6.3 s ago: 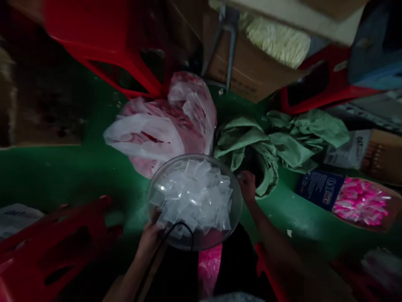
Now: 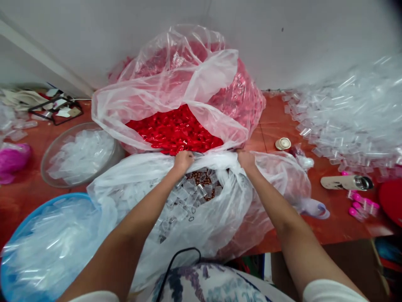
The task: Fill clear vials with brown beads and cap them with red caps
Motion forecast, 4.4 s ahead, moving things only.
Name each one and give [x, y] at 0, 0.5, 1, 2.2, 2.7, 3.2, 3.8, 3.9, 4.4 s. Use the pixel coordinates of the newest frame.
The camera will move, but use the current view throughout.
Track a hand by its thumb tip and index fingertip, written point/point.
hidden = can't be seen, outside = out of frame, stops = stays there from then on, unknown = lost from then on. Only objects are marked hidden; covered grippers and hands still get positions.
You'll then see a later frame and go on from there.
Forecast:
handful of red caps: hidden hidden hidden hidden hidden [197, 147] [200, 176] [200, 179] [205, 202]
left hand: [193, 158]/[195, 157] [192, 157]/[193, 151] [205, 167]/[206, 161] [199, 166]/[202, 161] [192, 167]/[193, 166] [196, 128]/[193, 125] [200, 183]/[201, 174] [200, 188]/[201, 178] [211, 231]/[211, 211]
right hand: [240, 155]/[237, 153] [235, 151]/[230, 144] [206, 145]/[200, 135] [230, 170]/[235, 172] [236, 176]/[235, 174] [199, 127]/[205, 118] [201, 182]/[201, 172] [201, 187]/[201, 176] [213, 223]/[212, 208]

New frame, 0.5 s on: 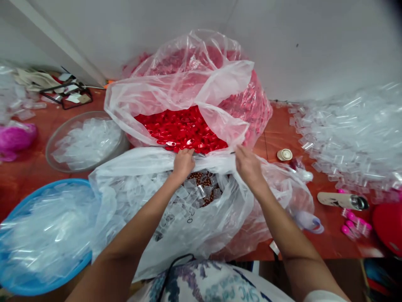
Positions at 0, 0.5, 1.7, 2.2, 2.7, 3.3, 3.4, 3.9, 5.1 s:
handful of red caps: hidden hidden hidden hidden [200, 148] [201, 178] [201, 181] [202, 203] [204, 206]
left hand: [194, 158]/[197, 152] [206, 169]/[208, 163] [201, 168]/[203, 162] [194, 167]/[194, 166] [202, 130]/[199, 126] [200, 185]/[202, 175] [200, 189]/[201, 180] [205, 233]/[207, 213] [201, 259]/[202, 239]
right hand: [238, 157]/[234, 149] [209, 148]/[205, 137] [232, 175]/[236, 177] [236, 182]/[235, 179] [205, 129]/[212, 121] [201, 184]/[203, 174] [201, 188]/[202, 178] [208, 226]/[208, 210] unknown

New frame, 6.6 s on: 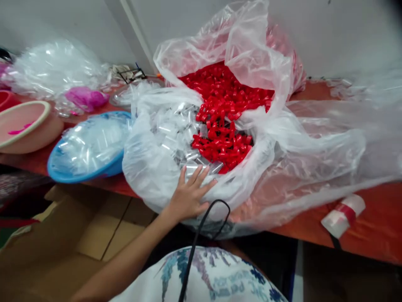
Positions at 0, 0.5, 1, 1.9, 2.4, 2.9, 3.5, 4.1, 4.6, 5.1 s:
white plastic bag of vials and beads: [217, 159] [217, 159] [217, 159] [205, 154] [202, 163] [202, 157] stops
clear vial: hidden hidden hidden hidden hidden hidden hidden [217, 159] [217, 156] [226, 153]
red cap: hidden hidden hidden hidden hidden hidden hidden hidden [238, 162] [255, 150]
left hand: [210, 202]/[216, 180] [210, 203]/[215, 182] [207, 204]/[212, 181] [180, 205]/[188, 205] [179, 212]/[192, 202] [196, 173]/[196, 146] [192, 173]/[192, 148] [217, 169]/[223, 163] [223, 158]/[220, 157] [233, 157]/[229, 153]

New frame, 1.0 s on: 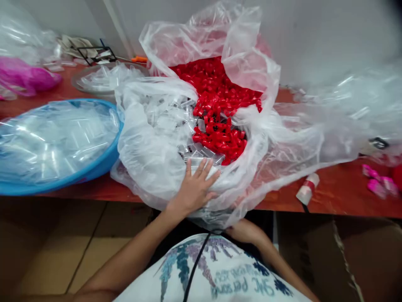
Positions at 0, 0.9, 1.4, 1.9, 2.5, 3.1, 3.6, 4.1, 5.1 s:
clear vial: hidden hidden hidden hidden hidden [217, 153] [216, 151] [225, 147] [224, 154]
red cap: hidden hidden hidden hidden hidden hidden [237, 155] [254, 142] [241, 140]
left hand: [217, 195]/[220, 173] [186, 202]/[194, 200] [190, 208]/[201, 196] [200, 168]/[199, 141] [195, 169]/[193, 144] [218, 162]/[222, 157] [222, 152]/[218, 152] [233, 150]/[227, 147] [226, 157]/[225, 150]

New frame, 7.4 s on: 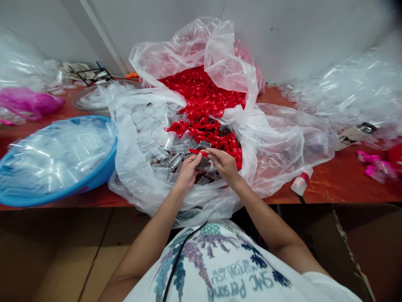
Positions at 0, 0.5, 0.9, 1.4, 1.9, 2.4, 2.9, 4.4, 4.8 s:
clear vial: [202, 163] [202, 168] [201, 174] [197, 175] [194, 181] stops
red cap: [199, 153] [202, 157] [201, 165] [199, 171] [197, 177] stops
clear vial: hidden hidden hidden hidden [208, 145] [215, 147] [217, 142] [215, 146] [206, 155]
red cap: hidden hidden hidden hidden [235, 136] [232, 141] [238, 139] [234, 137] [211, 147]
left hand: [203, 155]/[206, 156] [199, 151]/[209, 150] [201, 159]/[206, 156] [201, 166]/[203, 170] [208, 148]/[210, 146] [217, 149]/[216, 149] [222, 143]/[221, 141] [217, 148]/[218, 142] [209, 158]/[209, 149]
right hand: [207, 159]/[205, 150] [203, 177]/[204, 155] [200, 181]/[200, 161] [216, 153]/[212, 149] [224, 143]/[222, 141] [229, 147]/[225, 143] [237, 140]/[237, 130] [236, 139]/[236, 132] [214, 152]/[211, 143]

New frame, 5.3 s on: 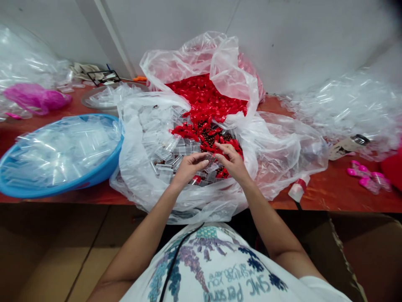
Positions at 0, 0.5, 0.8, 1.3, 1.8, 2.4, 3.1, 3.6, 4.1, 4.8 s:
clear vial: [208, 160] [208, 162] [205, 166] [203, 170] [205, 172] [199, 171] [192, 180] stops
red cap: [215, 149] [209, 154] [207, 156] [206, 159] [206, 163] [200, 168] [195, 173] stops
clear vial: hidden hidden hidden hidden hidden hidden hidden [200, 150] [203, 150] [208, 147]
red cap: hidden hidden hidden hidden hidden hidden hidden hidden [224, 154] [236, 146]
left hand: [210, 162]/[210, 154] [209, 164]/[208, 156] [204, 152]/[213, 156] [201, 155]/[208, 152] [203, 155]/[209, 152] [198, 162]/[203, 160] [200, 158]/[202, 158] [201, 153]/[202, 148] [204, 148]/[203, 144] [213, 149]/[209, 147]
right hand: [216, 156]/[214, 144] [207, 170]/[209, 148] [207, 172]/[208, 151] [209, 176]/[214, 156] [201, 181]/[207, 157] [200, 185]/[199, 161] [204, 186]/[205, 160] [213, 166]/[211, 155] [224, 158]/[224, 159] [239, 145]/[237, 139]

